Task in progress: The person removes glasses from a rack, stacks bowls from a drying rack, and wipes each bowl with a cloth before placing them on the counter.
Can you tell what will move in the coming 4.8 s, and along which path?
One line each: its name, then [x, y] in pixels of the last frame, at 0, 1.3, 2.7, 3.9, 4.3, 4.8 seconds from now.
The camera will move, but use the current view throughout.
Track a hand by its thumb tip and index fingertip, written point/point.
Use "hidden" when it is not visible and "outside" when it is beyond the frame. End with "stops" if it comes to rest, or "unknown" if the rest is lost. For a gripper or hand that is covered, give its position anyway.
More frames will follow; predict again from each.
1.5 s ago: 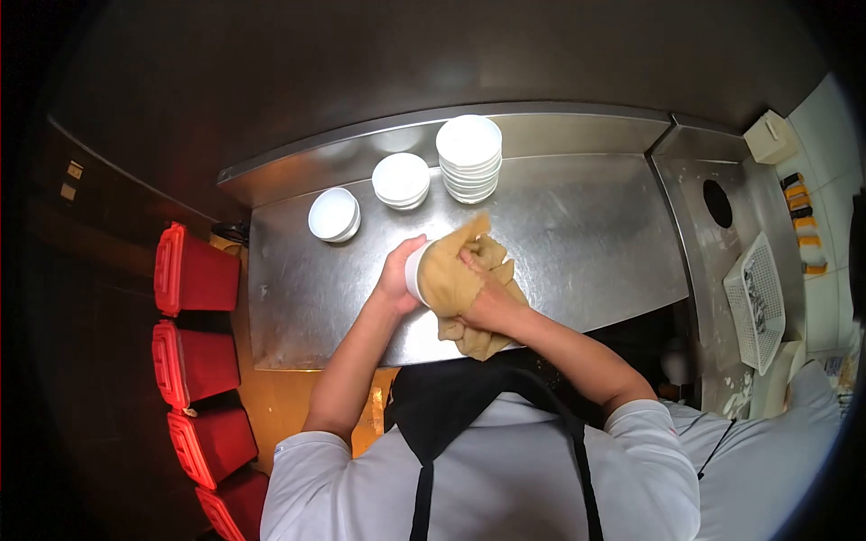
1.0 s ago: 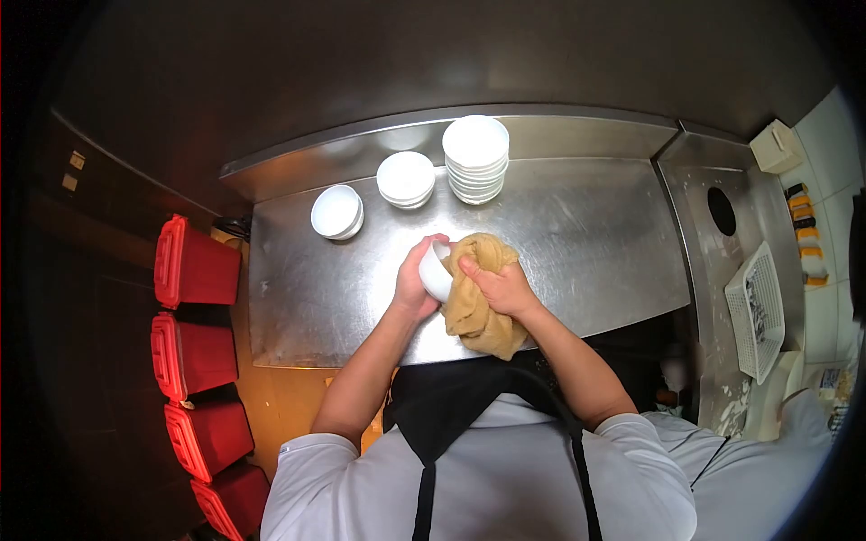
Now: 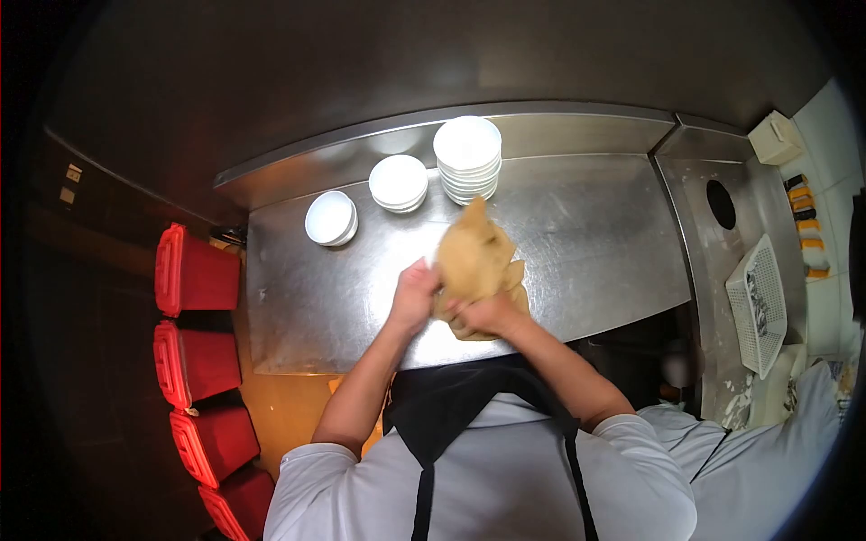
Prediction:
tan cloth: [478, 264] [519, 262] [496, 242] [484, 280] [487, 279] [494, 262]
small white bowl: [440, 254] [325, 212] stops
small white bowl: [398, 180] [398, 180] [462, 270] [443, 244] [432, 259] [445, 266]
left hand: [439, 268]/[448, 256] [373, 209]/[366, 187] [469, 278]/[474, 269] [449, 255]/[442, 217] [402, 228]/[441, 224] [446, 242]/[456, 232]
right hand: [453, 286]/[466, 250] [527, 229]/[520, 222] [469, 250]/[471, 223] [437, 296]/[439, 267] [478, 286]/[469, 264] [446, 312]/[440, 287]

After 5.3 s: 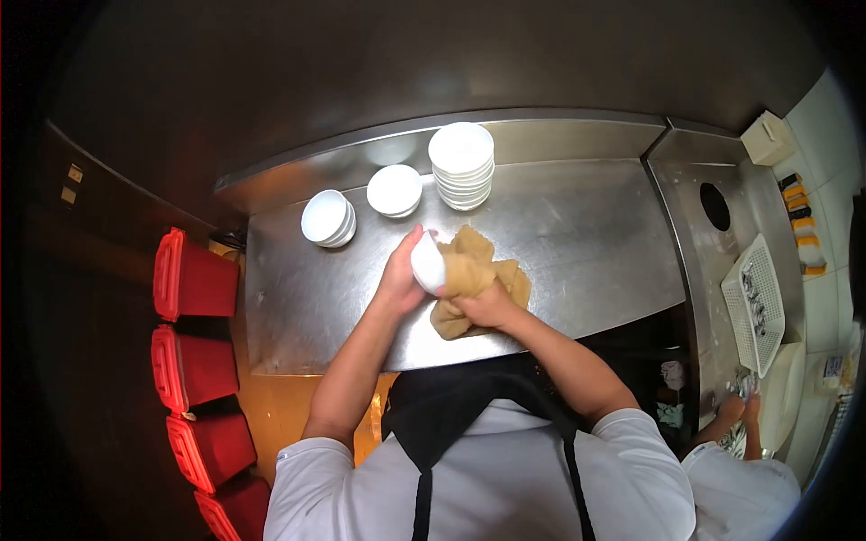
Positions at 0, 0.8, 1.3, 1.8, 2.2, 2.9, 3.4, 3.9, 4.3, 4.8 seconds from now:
tan cloth: [478, 279] [478, 255] [474, 290] [539, 256] [532, 259] [527, 253] [501, 275] [502, 287] [481, 279] [477, 282]
small white bowl: [429, 262] [397, 226] [376, 201] [321, 213] stops
small white bowl: [394, 188] [394, 188] [394, 188] [394, 188] [392, 190] [433, 218] [452, 236] [463, 241] [435, 253] [417, 254]
left hand: [417, 227]/[444, 229] [461, 274]/[466, 257] [400, 238]/[400, 230] [341, 228]/[338, 223] [406, 217]/[404, 207] [423, 240]/[427, 233] [455, 258]/[460, 248] [443, 247]/[436, 220] [435, 246]/[438, 219] [393, 229]/[429, 225]
right hand: [445, 291]/[441, 271] [445, 269]/[457, 236] [494, 233]/[478, 228] [499, 255]/[509, 241] [473, 275]/[487, 250] [478, 264]/[488, 246] [464, 261]/[458, 250] [489, 230]/[482, 222] [437, 296]/[432, 267] [464, 273]/[462, 260]

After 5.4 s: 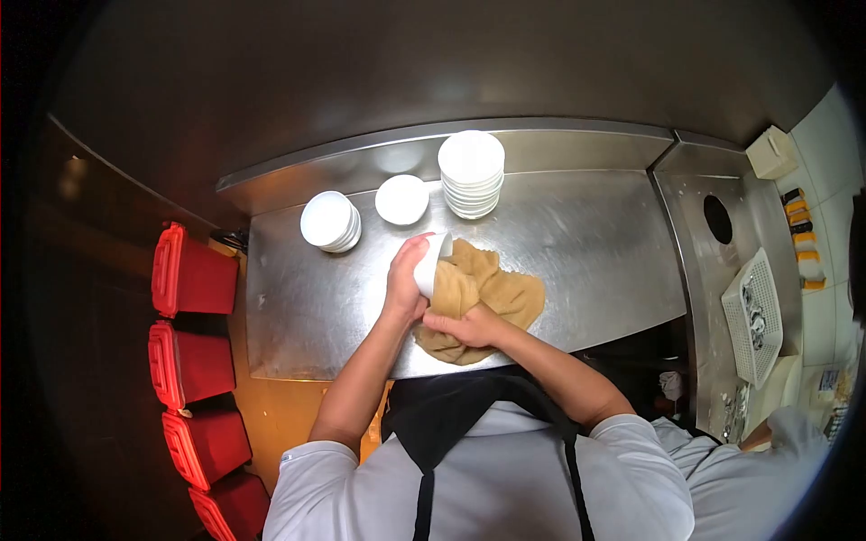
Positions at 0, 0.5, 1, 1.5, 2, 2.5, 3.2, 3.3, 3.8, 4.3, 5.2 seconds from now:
tan cloth: [479, 295] [487, 305] [483, 269] [472, 295] [537, 268] [521, 264] [492, 277] [489, 276] [488, 286] [478, 293] [486, 278]
small white bowl: [432, 265] [454, 255] [446, 257] [395, 204] [324, 213] stops
small white bowl: [402, 199] [402, 199] [402, 199] [402, 199] [402, 199] [411, 220] [449, 264] [456, 271] [433, 269] [424, 270] [418, 275]
left hand: [422, 243]/[438, 237] [419, 243]/[446, 235] [459, 272]/[468, 260] [422, 245]/[419, 224] [351, 228]/[343, 212] [421, 240]/[420, 241] [458, 281]/[466, 272] [463, 293]/[470, 287] [441, 260]/[441, 231] [411, 244]/[431, 233] [411, 249]/[432, 242]
right hand: [429, 325]/[422, 298] [486, 242]/[480, 232] [453, 269]/[457, 244] [487, 236]/[464, 242] [580, 219]/[565, 213] [476, 289]/[487, 263] [443, 268]/[450, 244] [458, 245]/[459, 231] [452, 305]/[440, 276] [457, 307]/[450, 291] [419, 320]/[421, 297]

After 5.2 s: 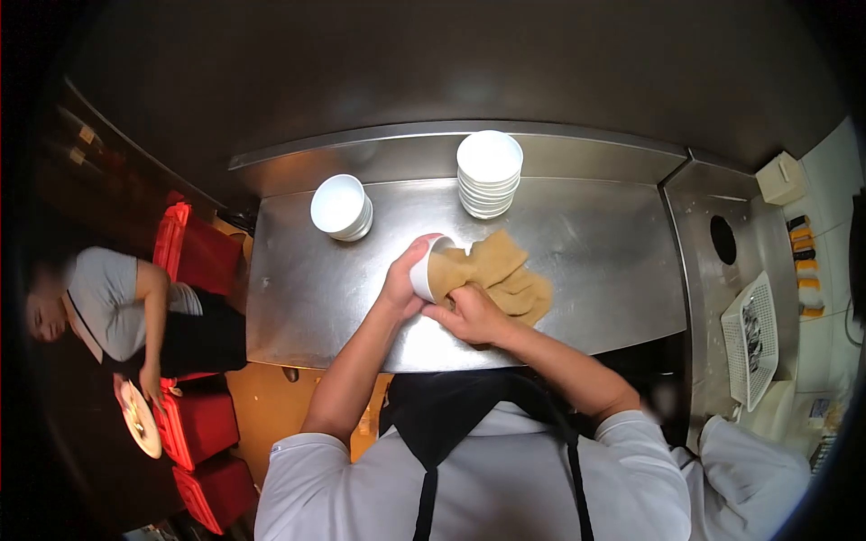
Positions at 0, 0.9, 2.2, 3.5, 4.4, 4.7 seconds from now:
tan cloth: [497, 277] [508, 269] [529, 276] [566, 276] [517, 289] [514, 288]
small white bowl: [429, 269] [456, 242] [337, 198] stops
small white bowl: [490, 157] [490, 157] [490, 157] [493, 155] [494, 269] [465, 238]
left hand: [424, 242]/[445, 238] [443, 250]/[455, 239] [366, 215]/[357, 199] [481, 185]/[489, 181] [499, 286]/[507, 270] [480, 271]/[482, 267]
right hand: [427, 314]/[430, 291] [504, 257]/[505, 247] [581, 234]/[566, 223] [547, 249]/[537, 254] [503, 248]/[501, 236] [471, 271]/[474, 252]

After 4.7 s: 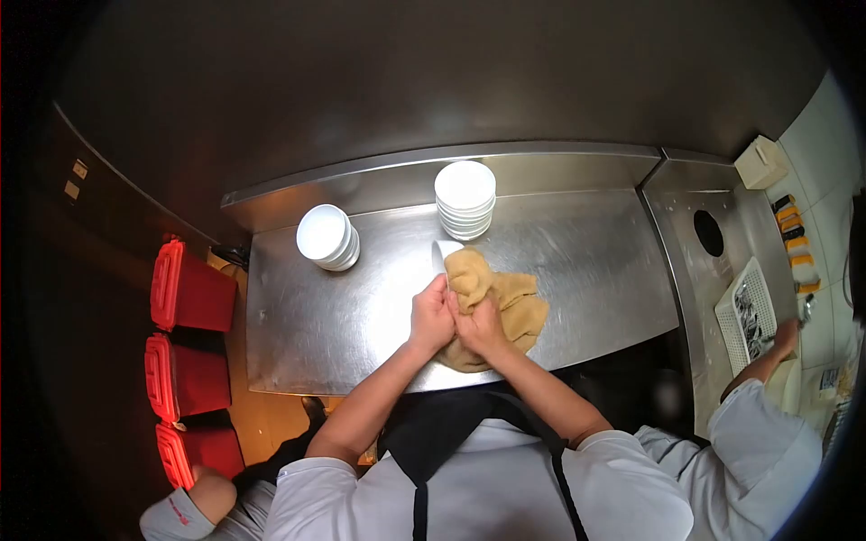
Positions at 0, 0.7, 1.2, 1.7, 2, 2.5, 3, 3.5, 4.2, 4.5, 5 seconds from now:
tan cloth: [495, 303] [484, 297] [478, 316] [475, 317] [472, 322] [477, 287] [487, 292] [504, 296] [472, 317] [539, 285] [532, 289]
small white bowl: [445, 260] [442, 271] [432, 276] [432, 281] [431, 297] [425, 292] [426, 288] [447, 276] [416, 238] [386, 228] [382, 227]
left hand: [462, 289]/[464, 286] [442, 265]/[446, 242] [425, 258]/[439, 248] [431, 275]/[437, 256] [421, 266]/[438, 264] [425, 261]/[449, 268] [415, 257]/[445, 266] [424, 280]/[439, 266] [435, 268]/[436, 257] [400, 253]/[404, 250] [472, 213]/[466, 211]
right hand: [451, 290]/[454, 272] [441, 314]/[439, 287] [430, 323]/[430, 299] [424, 328]/[425, 300] [442, 338]/[435, 314] [441, 332]/[433, 297] [426, 328]/[429, 302] [508, 246]/[503, 247] [493, 263]/[473, 260] [593, 239]/[570, 227] [504, 275]/[504, 269]

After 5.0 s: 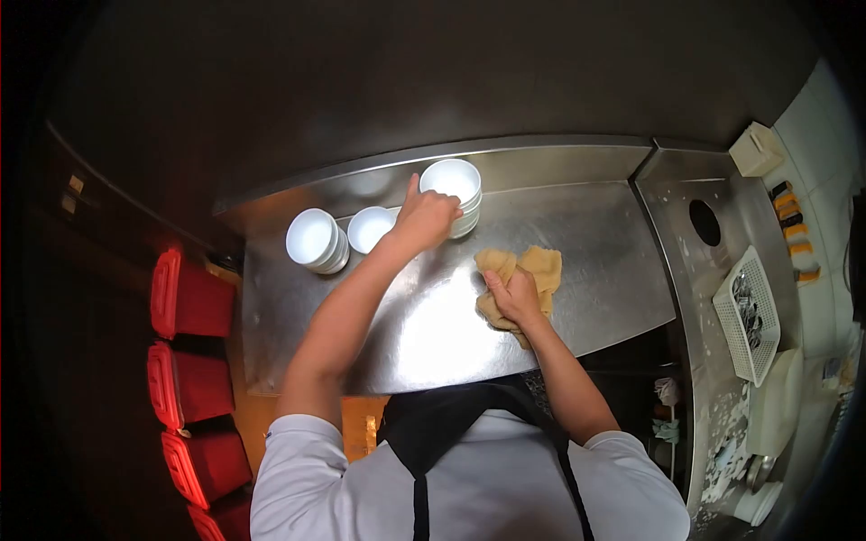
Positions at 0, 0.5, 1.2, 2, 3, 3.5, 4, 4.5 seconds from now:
tan cloth: [521, 285] [523, 286] [525, 286] [491, 286] [476, 313] [467, 312] [474, 299] [471, 313]
small white bowl: [451, 183] [450, 183] [450, 182] [464, 273] [438, 282] [421, 285] [431, 300] [427, 295]
left hand: [456, 212]/[451, 210] [443, 210]/[446, 212] [447, 206]/[443, 203] [465, 296]/[471, 286] [438, 273]/[438, 251] [408, 255]/[437, 255] [432, 270]/[444, 265] [408, 263]/[437, 267]
right hand: [491, 273]/[492, 266] [500, 268]/[498, 263] [513, 265]/[509, 261] [491, 262]/[475, 257] [430, 326]/[428, 304] [464, 315]/[447, 299] [438, 337]/[427, 316] [441, 327]/[444, 323]

